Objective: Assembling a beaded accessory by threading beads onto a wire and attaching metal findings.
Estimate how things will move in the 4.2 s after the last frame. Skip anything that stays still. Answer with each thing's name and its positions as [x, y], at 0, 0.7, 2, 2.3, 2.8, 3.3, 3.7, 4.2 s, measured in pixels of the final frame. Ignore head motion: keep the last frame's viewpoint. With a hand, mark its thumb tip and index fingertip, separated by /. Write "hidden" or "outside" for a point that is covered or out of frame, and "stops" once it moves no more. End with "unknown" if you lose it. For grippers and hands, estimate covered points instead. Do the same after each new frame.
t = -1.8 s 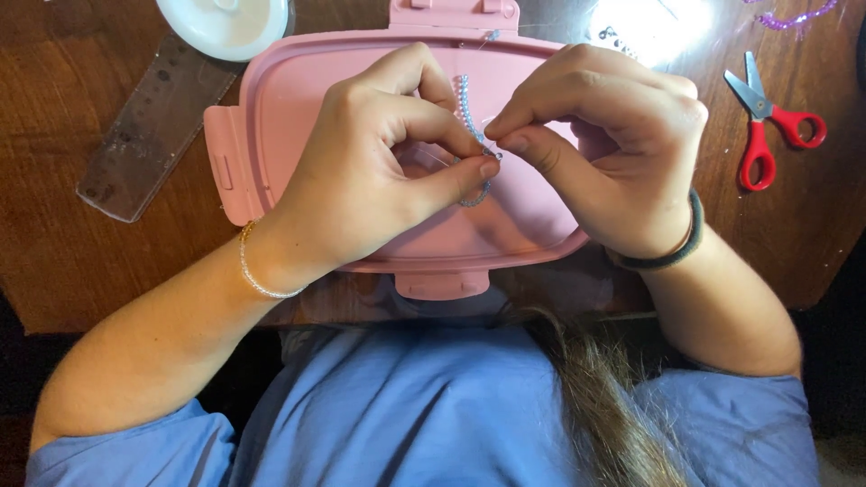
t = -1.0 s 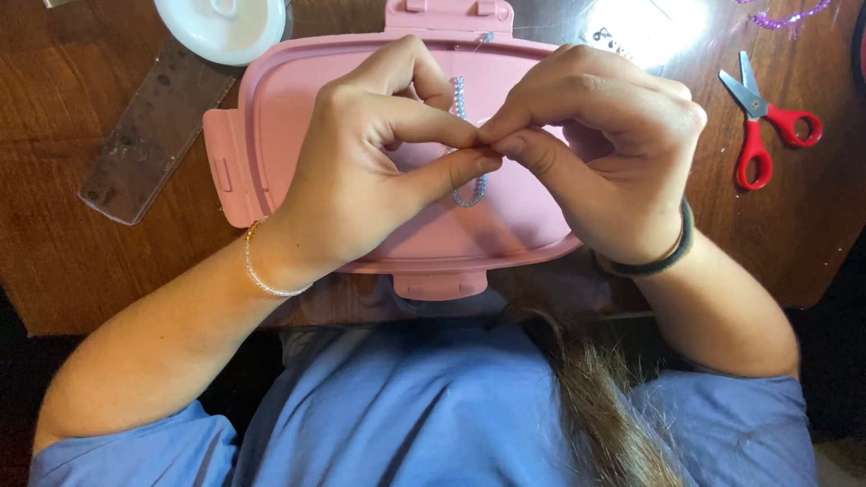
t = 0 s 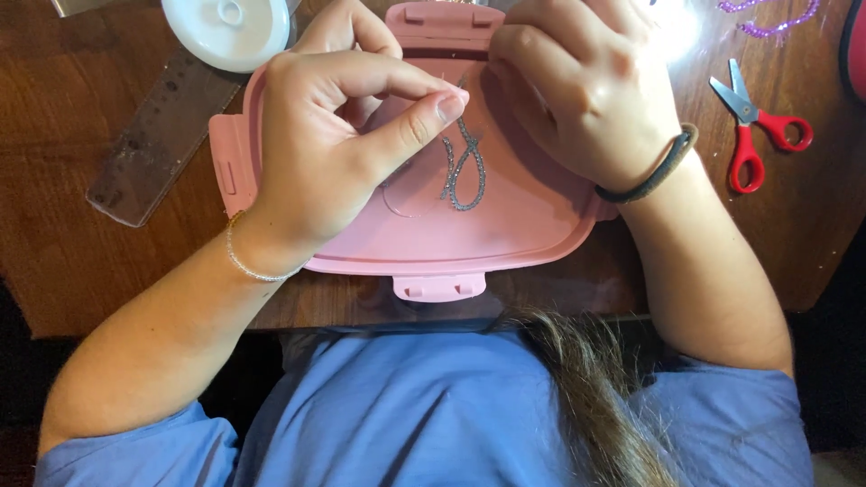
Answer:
blue beaded strand on thin wire: [464, 168] [462, 165] [468, 186] [463, 189] [467, 189] [466, 190] [465, 192] [487, 162]
left hand: [460, 98]/[453, 89] [464, 108]/[457, 108] [487, 145]/[476, 147] [486, 151]/[475, 162] [485, 151]/[473, 162] [486, 152]/[471, 160] [491, 159]/[484, 162] [497, 187]/[488, 182]
right hand: [495, 52]/[502, 53] [489, 66]/[469, 70] [594, 61]/[598, 57] [488, 123]/[484, 118] [490, 130]/[499, 118] [489, 135]/[502, 121] [503, 115]/[495, 107] [500, 134]/[477, 133]

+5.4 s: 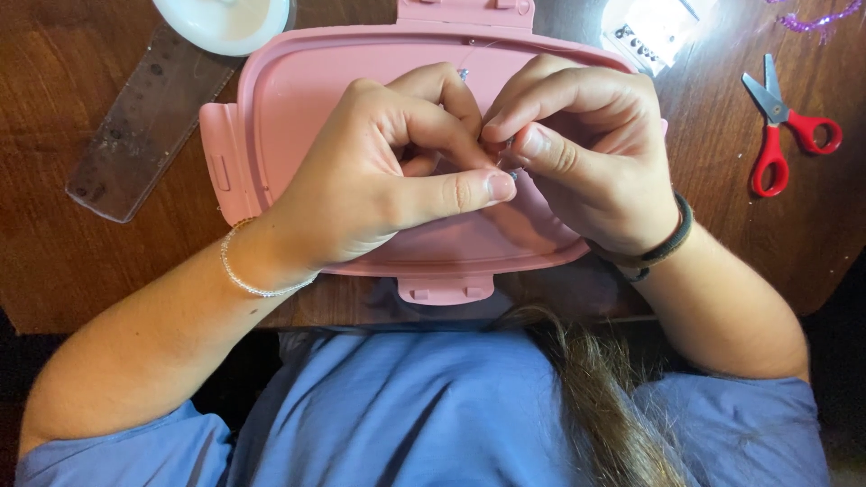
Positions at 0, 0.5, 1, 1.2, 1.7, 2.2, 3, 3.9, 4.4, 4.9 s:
blue beaded strand on thin wire: [501, 162] [501, 162] [502, 161] [502, 161] [479, 193] [482, 192] [479, 191] [472, 166] [474, 166] [483, 182]
left hand: [511, 189]/[505, 182] [510, 189]/[504, 183] [509, 189]/[504, 178] [511, 187]/[506, 177] [514, 159]/[512, 143] [513, 165]/[500, 154] [519, 150]/[514, 135] [453, 135]/[457, 131] [454, 133]/[454, 141] [501, 143]/[486, 144]
right hand: [516, 137]/[494, 131] [517, 135]/[495, 129] [518, 135]/[499, 131] [523, 137]/[494, 128] [504, 128]/[512, 106] [512, 121]/[513, 134] [504, 120]/[506, 134] [468, 59]/[463, 57] outside [742, 61]/[734, 50]

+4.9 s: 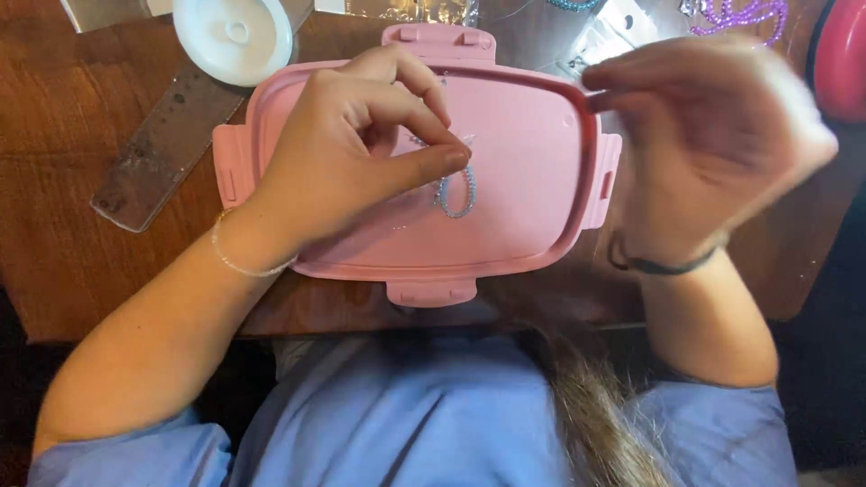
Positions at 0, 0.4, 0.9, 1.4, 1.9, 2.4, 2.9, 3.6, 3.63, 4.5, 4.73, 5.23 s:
blue beaded strand on thin wire: [456, 187] [452, 198] [455, 199] [455, 198] [457, 197] [468, 168] [468, 168] [459, 196] [459, 196] [450, 171] [451, 192] [462, 273]
left hand: [469, 154]/[456, 155] [473, 164]/[458, 173] [473, 166]/[457, 170] [474, 165]/[455, 169] [478, 171]/[468, 172] [479, 199]/[468, 199] [480, 198]/[468, 197] [480, 174]/[470, 164] [481, 175]/[471, 165] [492, 203]/[497, 161] [504, 211]/[503, 182] [496, 217]/[529, 206]
right hand: [643, 79]/[643, 72] [476, 131]/[472, 132] [479, 142]/[481, 131] [477, 145]/[482, 134] [484, 134]/[495, 114] [479, 149]/[501, 126] [475, 155]/[502, 127] [473, 152]/[476, 125] [470, 151]/[474, 127] [551, 145]/[554, 150] [598, 152]/[602, 152] [717, 88]/[728, 68]

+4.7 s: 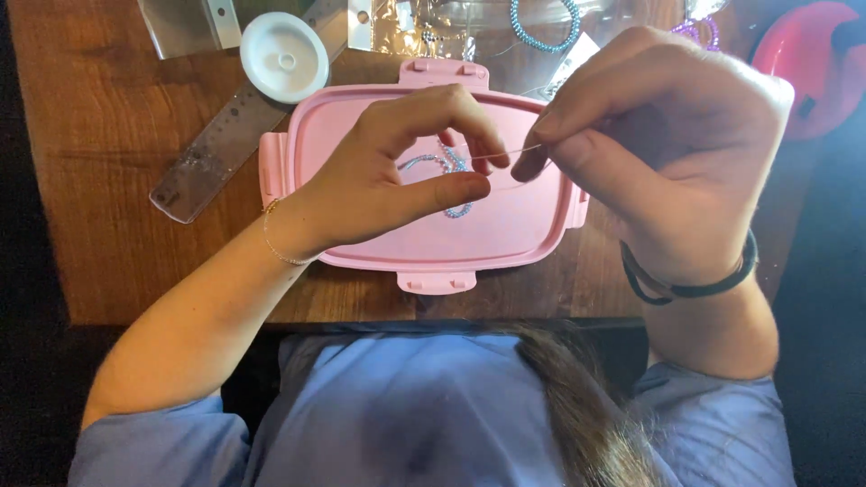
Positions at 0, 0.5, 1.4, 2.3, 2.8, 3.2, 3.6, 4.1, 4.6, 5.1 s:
blue beaded strand on thin wire: [451, 165] [459, 223] [453, 201] [459, 194] [456, 178] [457, 162] [450, 181] [447, 191] [441, 198] [437, 192]
left hand: [490, 185]/[489, 163] [484, 192]/[511, 194] [469, 153]/[489, 124] [470, 125]/[465, 120] [439, 151]/[435, 152] [421, 175]/[418, 180] [428, 155]/[430, 150] [430, 157]/[428, 167] [435, 164]/[437, 168] [436, 152]/[439, 153]
right hand: [548, 127]/[551, 128] [614, 82]/[620, 71] [475, 117]/[479, 129] [496, 83]/[480, 92] [455, 110]/[455, 112] [465, 123]/[451, 128] [461, 129]/[466, 125] [462, 141]/[448, 133] [462, 131]/[451, 133] [549, 47]/[551, 52]

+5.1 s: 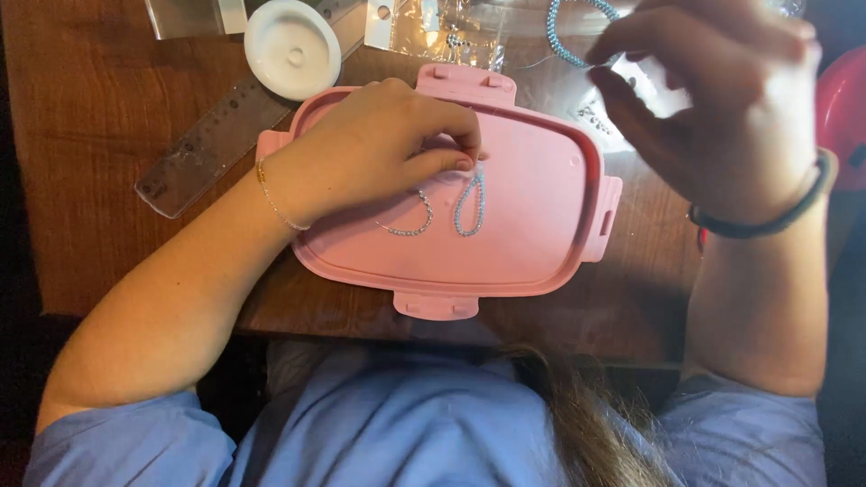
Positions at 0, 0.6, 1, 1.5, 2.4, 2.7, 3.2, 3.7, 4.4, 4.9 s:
blue beaded strand on thin wire: [460, 203] [460, 202] [467, 203] [471, 206] [471, 215] [471, 216] [470, 215] [475, 203] stops
left hand: [464, 160]/[466, 160] [484, 163]/[475, 162] [495, 160]/[481, 165] [498, 173]/[482, 179] [506, 192]/[492, 196] [505, 198]/[492, 200] [505, 193]/[482, 203] [498, 178]/[485, 171] [504, 176]/[487, 170] [505, 171]/[509, 156]
right hand: [609, 52]/[611, 59] [756, 82]/[791, 72] [517, 111]/[519, 98] [506, 148]/[511, 136] [516, 140]/[501, 137] [516, 146]/[491, 146] [511, 150]/[491, 149] [511, 150]/[504, 131] [498, 144]/[503, 149] [502, 145]/[506, 149]

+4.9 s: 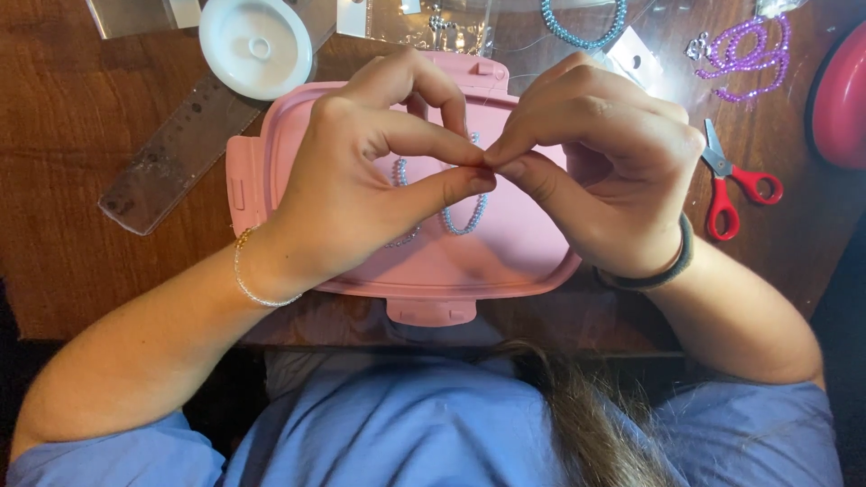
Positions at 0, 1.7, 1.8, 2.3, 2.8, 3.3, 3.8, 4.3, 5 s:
blue beaded strand on thin wire: [461, 211] [450, 212] [450, 212] [495, 153] [493, 163] [493, 165] [494, 164] [498, 155] [491, 173]
left hand: [498, 176]/[501, 160] [462, 183]/[461, 190] [471, 181]/[468, 187] [489, 181]/[480, 187] [493, 178]/[473, 180] [495, 180]/[474, 182] [494, 174]/[476, 181] [498, 178]/[485, 181] [499, 211]/[488, 215]

